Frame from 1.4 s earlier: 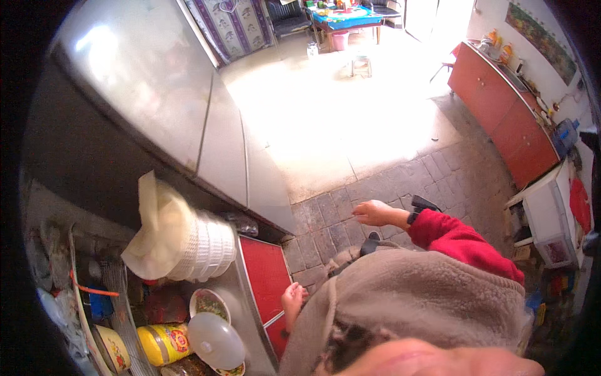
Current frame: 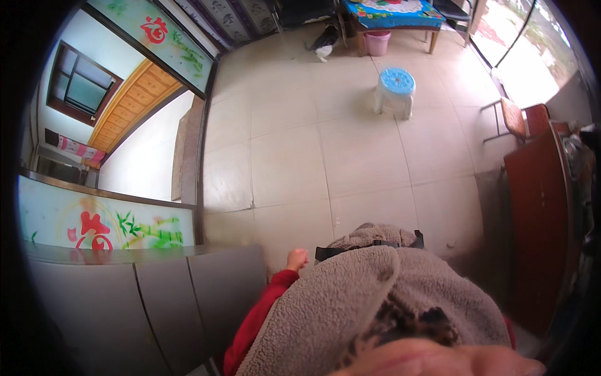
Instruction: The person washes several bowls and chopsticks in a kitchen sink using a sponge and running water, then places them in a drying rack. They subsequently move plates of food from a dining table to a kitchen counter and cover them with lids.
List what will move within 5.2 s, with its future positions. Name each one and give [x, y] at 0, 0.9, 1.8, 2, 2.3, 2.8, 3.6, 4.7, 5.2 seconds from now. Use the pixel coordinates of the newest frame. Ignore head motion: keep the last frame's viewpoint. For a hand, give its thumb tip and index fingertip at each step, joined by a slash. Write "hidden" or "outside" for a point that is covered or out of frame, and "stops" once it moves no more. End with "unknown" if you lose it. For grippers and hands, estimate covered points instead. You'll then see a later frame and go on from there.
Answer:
yellow woven basket: hidden outside outside outside outside [357, 2] [293, 51] [294, 90] [283, 77]
brown egg: hidden hidden outside outside outside outside [292, 25] hidden [286, 29]
left hand: [306, 253]/[306, 256] [308, 109]/[307, 113] [300, 58]/[301, 61] [301, 58]/[299, 60] [313, 68]/[314, 71] [331, 58]/[330, 64] [307, 40]/[293, 38] [307, 67]/[309, 72] [297, 54]/[296, 59]
right hand: [429, 262]/[428, 261] [419, 137]/[419, 140] [378, 44]/[379, 47] [369, 27]/[370, 31] [365, 15]/[364, 18] [366, 12]/[367, 13] [303, 39]/[307, 42] [274, 78]/[278, 84] [269, 57]/[263, 61]

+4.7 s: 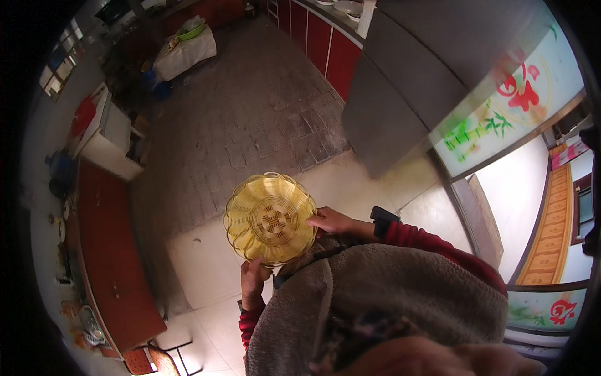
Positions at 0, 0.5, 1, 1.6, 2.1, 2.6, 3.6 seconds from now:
yellow woven basket: [270, 219] [293, 231] [277, 198] [384, 176] [394, 102] [389, 110] [389, 110]
brown egg: hidden [305, 314] [249, 308] [230, 296] [233, 75] [268, 33] [321, 33]
left hand: [262, 260]/[264, 260] [284, 278]/[291, 274] [237, 264]/[248, 251] [234, 265]/[243, 263] [238, 94]/[246, 100] [275, 52]/[280, 60] [332, 41]/[332, 48]
right hand: [308, 222]/[306, 224] [345, 260]/[337, 238] [322, 223]/[318, 215] [388, 234]/[371, 219] [390, 102]/[382, 101] [379, 70]/[381, 73] [403, 61]/[404, 64]

